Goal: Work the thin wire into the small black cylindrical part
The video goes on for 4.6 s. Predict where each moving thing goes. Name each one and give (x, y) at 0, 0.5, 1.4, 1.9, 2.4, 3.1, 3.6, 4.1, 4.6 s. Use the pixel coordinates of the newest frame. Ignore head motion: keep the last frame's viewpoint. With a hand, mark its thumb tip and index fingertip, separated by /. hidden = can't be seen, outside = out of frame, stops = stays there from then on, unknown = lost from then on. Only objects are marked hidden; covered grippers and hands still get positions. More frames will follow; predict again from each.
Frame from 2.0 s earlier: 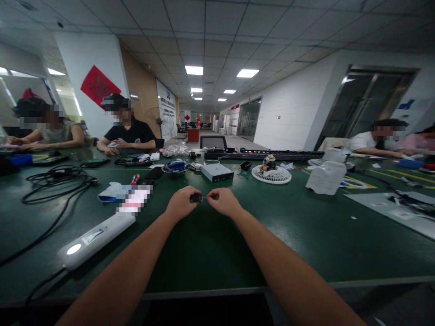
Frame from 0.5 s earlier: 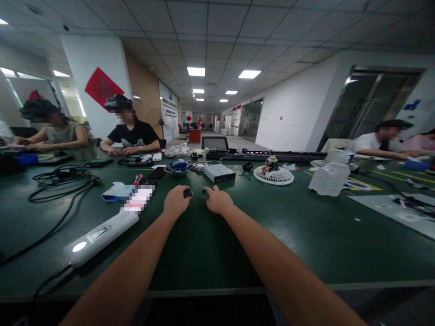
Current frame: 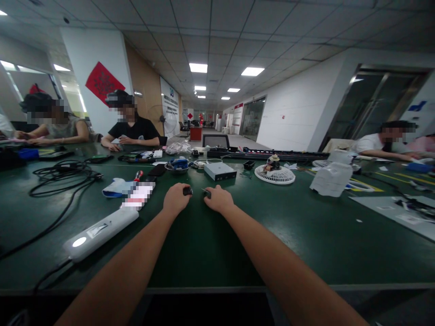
small black cylindrical part: (188, 191) (198, 194) (202, 196) (202, 196) (195, 192) (198, 197) (198, 197) (191, 192) (196, 195)
thin wire-like screwdriver with dark handle: (207, 193) (216, 190) (216, 191) (215, 192) (214, 192) (214, 198) (213, 198) (201, 203) (214, 192)
left hand: (190, 194)/(191, 187) (200, 199)/(203, 192) (205, 201)/(209, 193) (205, 202)/(208, 193) (198, 198)/(198, 190) (199, 202)/(203, 195) (199, 201)/(204, 194) (193, 197)/(194, 190) (199, 202)/(202, 194)
right hand: (205, 197)/(206, 191) (207, 194)/(206, 192) (208, 195)/(209, 193) (207, 196)/(209, 196) (212, 195)/(209, 193) (211, 201)/(208, 200) (211, 202)/(208, 202) (196, 208)/(199, 208) (207, 198)/(206, 196)

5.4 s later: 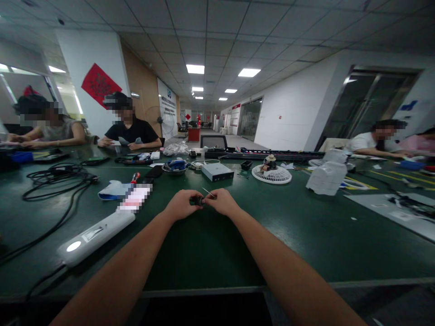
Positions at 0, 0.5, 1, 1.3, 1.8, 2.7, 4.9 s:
small black cylindrical part: (196, 200) (195, 197) (194, 197) (195, 198) (192, 195) (196, 197) (205, 219)
thin wire-like screwdriver with dark handle: (209, 194) (209, 193) (210, 198) (210, 196) (208, 201) (211, 193) (210, 207)
left hand: (202, 208)/(204, 199) (199, 203)/(201, 195) (197, 204)/(199, 196) (197, 203)/(200, 196) (196, 201)/(197, 194) (202, 204)/(203, 195) (204, 215)/(203, 219)
right hand: (204, 201)/(205, 202) (206, 196)/(206, 196) (207, 201)/(204, 202) (207, 200)/(204, 201) (205, 205)/(208, 204) (204, 196)/(202, 193) (214, 205)/(209, 207)

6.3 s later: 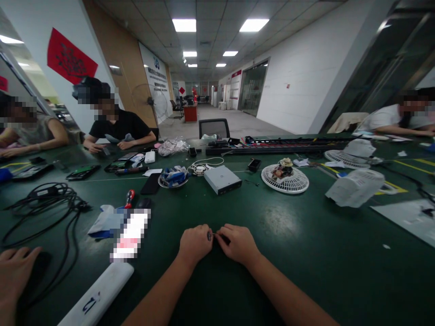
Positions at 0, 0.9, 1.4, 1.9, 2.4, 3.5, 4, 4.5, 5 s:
small black cylindrical part: (209, 235) hidden hidden (203, 241) (160, 232) (166, 228) (199, 229) (211, 238) (211, 241)
thin wire-like screwdriver with dark handle: (218, 235) (225, 229) (229, 225) (225, 229) (262, 214) (255, 215) (247, 214) (238, 226) (232, 229)
left hand: (209, 231)/(207, 237) (213, 236)/(210, 236) (209, 233)/(205, 238) (205, 236)/(202, 243) (174, 223)/(168, 234) (168, 217)/(166, 228) (205, 234)/(205, 226) (214, 243)/(213, 236) (215, 247)/(215, 241)
right hand: (219, 237)/(219, 239) (222, 240)/(224, 243) (226, 227)/(230, 231) (222, 232)/(224, 231) (250, 218)/(251, 220) (250, 213)/(251, 214) (229, 216)/(234, 214) (219, 231)/(220, 230) (217, 239)/(218, 238)

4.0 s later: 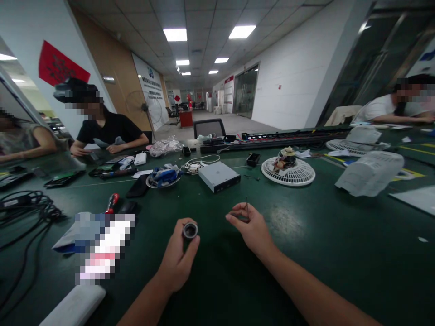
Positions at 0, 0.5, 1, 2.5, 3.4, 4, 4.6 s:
small black cylindrical part: (190, 232) (205, 243) (206, 246) hidden (198, 240) (184, 224) (191, 229)
thin wire-like screwdriver with dark handle: (247, 210) (237, 226) (230, 230) (222, 216) (218, 225) (209, 223) (211, 225)
small round metal cap: hidden (213, 232) (213, 243) hidden hidden hidden hidden
left hand: (197, 238)/(197, 228) (210, 249)/(207, 240) (211, 254)/(210, 247) unknown
right hand: (226, 215)/(232, 212) (215, 234)/(216, 233) (212, 243)/(214, 243) (208, 225)/(205, 223) (206, 240)/(207, 232) (216, 227)/(207, 217) (218, 226)/(210, 223)

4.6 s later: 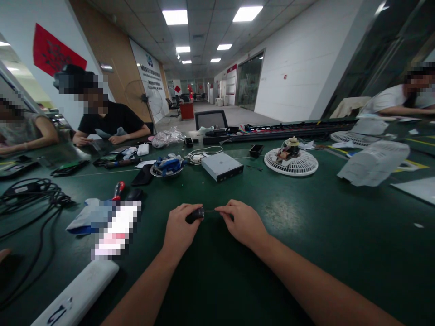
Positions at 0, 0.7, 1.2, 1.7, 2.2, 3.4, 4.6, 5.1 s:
small black cylindrical part: (196, 215) (197, 217) (189, 211) (196, 214) (204, 221) (204, 223) (195, 214) (194, 214)
thin wire-like screwdriver with dark handle: (215, 211) (217, 216) (221, 209) (227, 204) (229, 205) (222, 208) (216, 212) (217, 209)
left hand: (199, 217)/(201, 205) (199, 219)/(204, 207) (193, 212)/(192, 202) (200, 217)/(200, 205) (210, 226)/(210, 217) (210, 227)/(212, 215) (197, 216)/(200, 208) (198, 215)/(200, 208)
right hand: (222, 212)/(214, 210) (221, 215)/(213, 215) (216, 220)/(224, 221) (215, 219)/(229, 218) (217, 217)/(232, 218) (214, 220)/(225, 222) (222, 212)/(214, 213) (222, 211)/(215, 212)

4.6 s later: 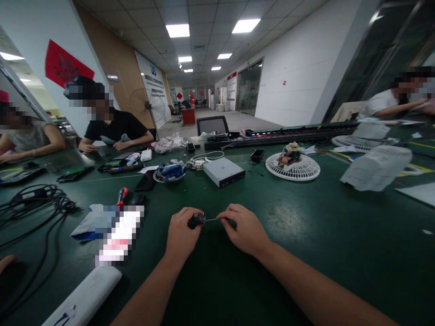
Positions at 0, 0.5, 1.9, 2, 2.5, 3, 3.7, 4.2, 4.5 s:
small black cylindrical part: (197, 220) (197, 219) (188, 209) (190, 211) (194, 214) (206, 224) (209, 228) stops
thin wire-like screwdriver with dark handle: (219, 218) (219, 215) (224, 214) (225, 212) (225, 211) (229, 210) (226, 212) (222, 212) (220, 218)
left hand: (200, 222)/(202, 214) (201, 221)/(203, 214) (192, 208)/(190, 203) (195, 209)/(192, 204) (203, 214)/(199, 212) (211, 229)/(211, 219) (217, 236)/(216, 225) stops
right hand: (224, 218)/(217, 219) (224, 217)/(217, 218) (217, 219)/(218, 216) (218, 218)/(218, 217) (219, 215)/(217, 218) (217, 221)/(217, 218) (217, 223)/(219, 224) stops

